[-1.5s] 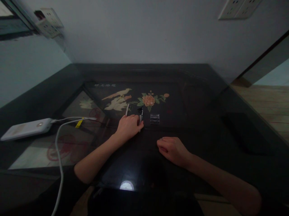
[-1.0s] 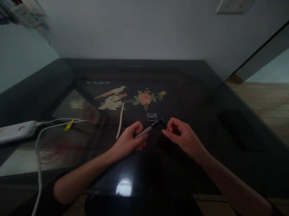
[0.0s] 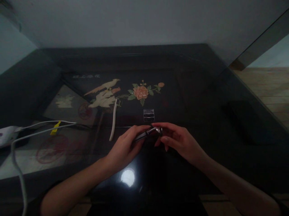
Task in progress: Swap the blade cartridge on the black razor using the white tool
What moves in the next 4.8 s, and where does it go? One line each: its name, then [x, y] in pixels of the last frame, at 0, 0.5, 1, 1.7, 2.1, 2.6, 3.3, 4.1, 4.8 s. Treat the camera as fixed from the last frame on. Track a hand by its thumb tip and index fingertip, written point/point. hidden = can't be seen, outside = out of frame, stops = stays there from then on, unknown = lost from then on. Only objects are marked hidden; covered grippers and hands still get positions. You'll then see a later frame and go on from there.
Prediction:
black and silver razor handle: [144, 134] [144, 135] [144, 135] [153, 130] [155, 128] [140, 129] [133, 117] stops
left hand: [142, 139]/[149, 128] [142, 139]/[152, 129] [143, 139]/[152, 129] [141, 137]/[153, 126] [140, 137]/[153, 126] [140, 133]/[146, 121] [136, 118]/[135, 116] [136, 113]/[135, 108] [135, 114]/[135, 109]

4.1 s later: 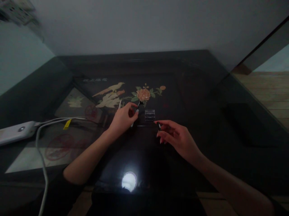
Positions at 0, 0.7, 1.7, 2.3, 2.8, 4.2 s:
blade cartridge with green strip: [159, 126] [159, 126] hidden [150, 136] [150, 135] [151, 140]
left hand: [138, 113]/[138, 108] [137, 114]/[138, 110] [150, 142]/[153, 138] [149, 137]/[151, 135] [149, 136]/[152, 132] [150, 140]/[151, 137]
right hand: [156, 133]/[154, 124] [155, 131]/[154, 123] [146, 142]/[147, 137] [150, 133]/[154, 140] [154, 133]/[156, 139] [155, 141]/[147, 140]

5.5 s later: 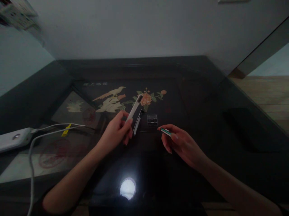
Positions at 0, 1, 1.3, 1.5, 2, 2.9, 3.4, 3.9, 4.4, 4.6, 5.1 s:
blade cartridge with green strip: [166, 132] [173, 125] [173, 124] [172, 125] [174, 124] [170, 123] [174, 124] stops
white toothbrush: [132, 114] [156, 132] [156, 132] [156, 132] [156, 132] [159, 134] [156, 131] [159, 134] [157, 133] stops
left hand: [134, 119]/[131, 121] [152, 146]/[158, 128] [152, 146]/[157, 128] [151, 146]/[157, 128] [150, 146]/[157, 129] [153, 148]/[160, 132] [152, 144]/[156, 128] [154, 148]/[161, 132] [153, 147]/[159, 130] [153, 147]/[159, 130] [153, 146]/[158, 128]
right hand: [169, 133]/[159, 130] [174, 124]/[167, 123] [174, 125]/[167, 123] [173, 125]/[166, 122] [175, 124]/[167, 122] [173, 124]/[166, 125] [175, 124]/[171, 126] [174, 125]/[169, 123] [175, 124]/[171, 125] stops

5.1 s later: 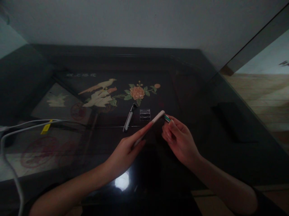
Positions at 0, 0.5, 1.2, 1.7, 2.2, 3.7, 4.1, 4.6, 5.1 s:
white toothbrush: [149, 127] [153, 131] [153, 131] [148, 126] [152, 131] [152, 130] stops
left hand: [145, 141]/[150, 123] [148, 147]/[155, 128] [147, 148]/[155, 128] [144, 141]/[149, 122] [148, 151]/[153, 128] [146, 152]/[151, 127] [145, 147]/[150, 124] [146, 153]/[152, 127] [145, 148]/[150, 125]
right hand: [168, 119]/[164, 121] [167, 118]/[162, 116] [167, 119]/[161, 116] [167, 119]/[163, 121] [166, 119]/[161, 117] [169, 119]/[163, 119] [168, 119]/[164, 120] [168, 119]/[163, 118] [169, 119]/[165, 122]

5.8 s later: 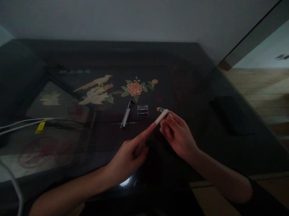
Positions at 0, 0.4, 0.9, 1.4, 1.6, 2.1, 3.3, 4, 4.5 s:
white toothbrush: [152, 128] [148, 123] [153, 127] [148, 123] [150, 124] [149, 124] [148, 123] [148, 124] [153, 127]
left hand: [146, 150]/[152, 125] [143, 141]/[147, 118] [146, 149]/[153, 125] [144, 141]/[146, 119] [145, 146]/[149, 121] [143, 143]/[148, 120] [144, 143]/[147, 120] [144, 143]/[149, 120] [148, 151]/[153, 124]
right hand: [165, 113]/[159, 112] [168, 114]/[165, 118] [166, 114]/[160, 112] [167, 113]/[162, 115] [166, 113]/[162, 115] [166, 113]/[162, 114] [167, 114]/[164, 117] [167, 113]/[163, 116] [166, 113]/[160, 113]

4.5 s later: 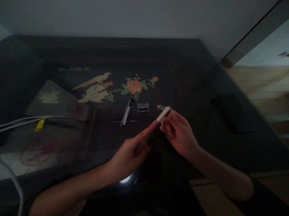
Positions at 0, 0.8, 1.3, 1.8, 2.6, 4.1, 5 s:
blade cartridge with green strip: [163, 108] [168, 111] [167, 111] [167, 111] [167, 111] [162, 108] [162, 108]
white toothbrush: [154, 125] [151, 124] [152, 122] [148, 121] [148, 121] [152, 123] [152, 123]
left hand: [148, 149]/[153, 122] [147, 146]/[151, 120] [146, 144]/[152, 120] [145, 140]/[146, 117] [145, 139]/[148, 117] [147, 144]/[152, 121] [147, 145]/[152, 121]
right hand: [167, 111]/[161, 111] [167, 112]/[163, 113] [168, 111]/[162, 113] [168, 111]/[165, 116] [169, 111]/[165, 116] [167, 112]/[161, 114] [167, 112]/[161, 113]

